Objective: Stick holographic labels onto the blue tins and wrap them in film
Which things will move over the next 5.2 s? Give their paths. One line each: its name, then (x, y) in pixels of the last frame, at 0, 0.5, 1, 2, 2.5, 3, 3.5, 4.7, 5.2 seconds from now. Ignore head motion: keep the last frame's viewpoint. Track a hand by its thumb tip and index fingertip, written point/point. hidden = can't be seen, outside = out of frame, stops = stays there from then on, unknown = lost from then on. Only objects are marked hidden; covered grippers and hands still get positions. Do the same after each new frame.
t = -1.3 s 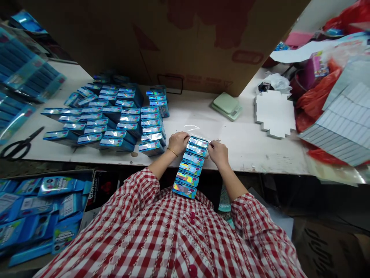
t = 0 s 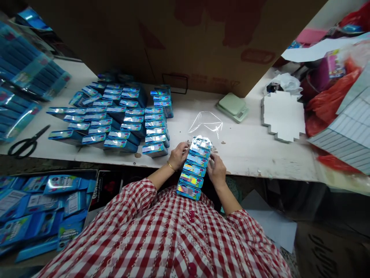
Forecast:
display tray filled with six blue tins: (194, 169) (194, 169) (194, 168) (194, 169) (194, 170) (194, 169) (194, 169) (197, 162) (195, 153)
clear plastic film bag: (205, 130) (204, 130) (208, 133) (207, 136) (206, 135) (201, 139) (201, 145) (197, 160) (195, 153)
left hand: (188, 149)/(189, 147) (185, 149)/(187, 149) (187, 144)/(186, 146) (189, 145)/(187, 147) (187, 150)/(187, 151) (184, 156)/(185, 156) (186, 152)/(185, 152) (178, 176)/(175, 182) (168, 160)/(169, 165)
right hand: (208, 160)/(208, 155) (212, 156)/(214, 151) (209, 155)/(207, 159) (210, 156)/(210, 152) (212, 158)/(211, 160) (208, 166)/(209, 161) (209, 160)/(207, 163) (200, 189)/(198, 192) (193, 183)/(193, 186)

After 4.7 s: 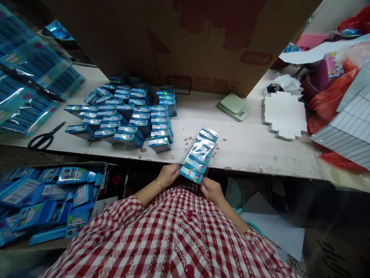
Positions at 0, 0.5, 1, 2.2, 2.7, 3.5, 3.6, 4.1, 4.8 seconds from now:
display tray filled with six blue tins: (199, 156) (197, 147) (200, 146) (213, 151) (215, 149) (215, 144) (214, 140) (201, 97) (200, 98)
clear plastic film bag: (199, 154) (197, 147) (201, 147) (213, 152) (215, 150) (215, 144) (214, 140) (201, 97) (198, 98)
left hand: (181, 169)/(178, 175) (172, 155)/(172, 160) (182, 169)/(181, 164) (187, 156)/(185, 159) unknown
right hand: (202, 181)/(199, 185) (195, 176)/(195, 179) (222, 127)/(223, 127) (234, 158)/(233, 157) (235, 155)/(233, 155) (242, 135)/(244, 137) (242, 132)/(243, 134) (223, 89)/(223, 92) (270, 130)/(274, 131)

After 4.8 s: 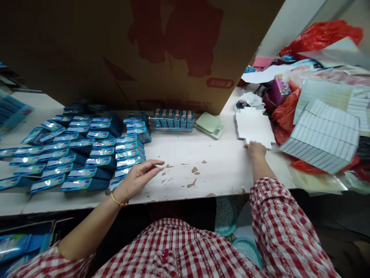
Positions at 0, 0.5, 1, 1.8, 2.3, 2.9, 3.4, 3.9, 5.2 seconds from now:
white and blue foldable cardboard tray: (254, 127) (255, 126) (237, 142) (196, 177) (189, 177) (183, 171) (183, 171) (181, 168) (177, 171)
left hand: (162, 168)/(166, 164) (168, 188)/(170, 183) (169, 197)/(171, 191) (173, 200)/(177, 192) (171, 194)/(173, 197) (176, 193)/(175, 194) (181, 192)/(178, 192) (179, 190)/(181, 188) (166, 183)/(169, 173)

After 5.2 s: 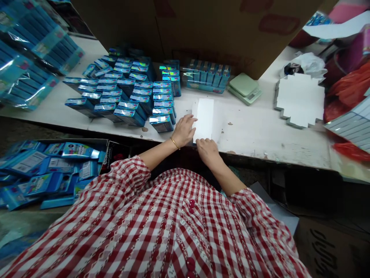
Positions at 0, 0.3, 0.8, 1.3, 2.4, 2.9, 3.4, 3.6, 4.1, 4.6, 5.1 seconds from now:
white and blue foldable cardboard tray: (205, 122) (199, 140) (193, 148) (191, 149) (193, 149) (192, 152) (200, 136) (205, 131) (206, 130) (214, 137) (214, 127)
left hand: (194, 129)/(198, 122) (190, 124)/(187, 115) (184, 130)/(192, 123) (190, 129)/(198, 126) (196, 129)/(195, 127) (197, 124)/(196, 129) (200, 138)/(199, 126) (200, 147)/(203, 136) (198, 140)/(197, 136) (199, 142)/(208, 137) (213, 135)/(211, 137)
right hand: (200, 146)/(199, 145) (186, 168)/(185, 168) (211, 130)/(208, 125) (203, 132)/(196, 130) (208, 123)/(210, 122) (201, 132)/(200, 131) unknown

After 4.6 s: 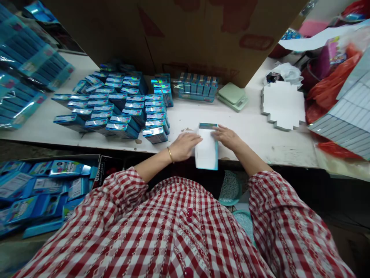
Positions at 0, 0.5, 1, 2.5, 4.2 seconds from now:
white and blue foldable cardboard tray: (207, 146) (207, 136) (201, 138) (203, 138) (199, 140)
bunch of three blue tins: (156, 127) (156, 127) (156, 127) (156, 127) (175, 127)
left hand: (193, 151)/(201, 146) (206, 143)/(205, 144) (202, 143)/(197, 141) (192, 135)/(192, 135) (158, 124)/(164, 111)
right hand: (216, 137)/(213, 140) (208, 155)/(209, 144) (207, 143)/(206, 140) (194, 154)/(195, 153) unknown

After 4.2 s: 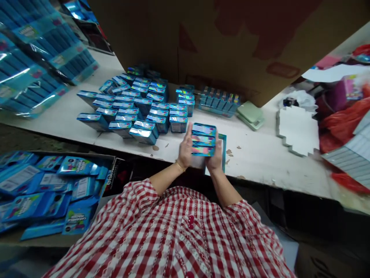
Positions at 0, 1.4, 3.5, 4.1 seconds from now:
bunch of three blue tins: (203, 143) (223, 138) stops
bunch of three blue tins: (178, 117) (178, 117) (220, 167) (217, 161)
left hand: (190, 138)/(194, 125) (168, 126)/(165, 118) (221, 176)/(212, 150) (216, 178)/(204, 146)

